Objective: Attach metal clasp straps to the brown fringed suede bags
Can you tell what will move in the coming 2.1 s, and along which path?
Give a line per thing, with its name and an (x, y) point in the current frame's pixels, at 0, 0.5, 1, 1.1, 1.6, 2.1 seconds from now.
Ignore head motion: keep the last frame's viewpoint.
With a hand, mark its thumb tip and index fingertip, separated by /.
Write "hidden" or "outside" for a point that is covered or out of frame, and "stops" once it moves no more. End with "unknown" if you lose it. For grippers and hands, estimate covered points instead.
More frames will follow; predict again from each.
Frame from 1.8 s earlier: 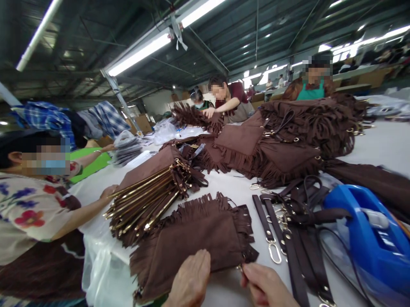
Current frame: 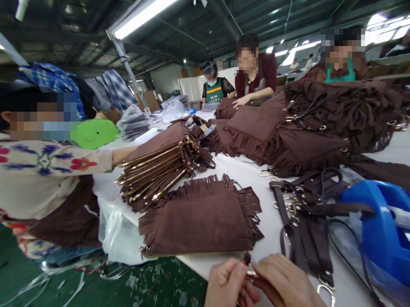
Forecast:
brown strap with metal clasp: (253, 278) (251, 289) (258, 285) (261, 280) (284, 272) (279, 264)
left hand: (245, 259)/(252, 278) (247, 262)/(246, 272) (248, 261)/(254, 270) (244, 255)/(251, 259) (262, 257)/(269, 239) (233, 226)/(243, 209)
right hand: (263, 276)/(252, 274) (257, 290)/(243, 267) (262, 283)/(254, 281) (269, 278)/(259, 272) (284, 273)/(274, 261) (278, 265)/(269, 255)

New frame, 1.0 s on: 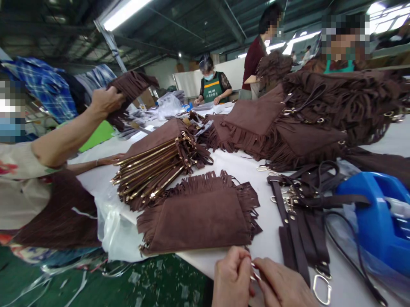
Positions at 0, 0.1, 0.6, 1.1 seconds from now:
brown strap with metal clasp: (256, 278) (260, 273) (282, 264) (277, 257)
left hand: (246, 255)/(252, 264) (243, 249)/(249, 253) (260, 250)/(267, 232) (231, 222)/(241, 204)
right hand: (260, 276)/(253, 274) (267, 270)/(258, 265) (282, 265)/(272, 254) (276, 258)/(267, 249)

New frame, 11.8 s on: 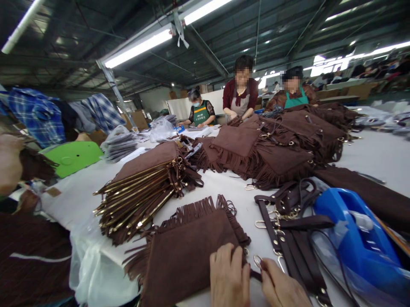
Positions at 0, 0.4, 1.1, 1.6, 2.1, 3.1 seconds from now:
brown fringed suede bag: (189, 254) (188, 254) (189, 256) (187, 257) (190, 245) (190, 245)
brown strap with metal clasp: (259, 273) (266, 268) (258, 266) (270, 266) (252, 272) (240, 274)
left hand: (245, 261)/(243, 249) (248, 262)/(245, 247) (250, 253)/(253, 273) (240, 256)/(241, 245) (232, 264)/(239, 266) (232, 262)/(235, 268)
right hand: (264, 268)/(257, 269) (265, 268)/(261, 273) (262, 271)/(255, 270) (271, 262)/(265, 261) (258, 267)/(253, 272) (246, 263)/(240, 268)

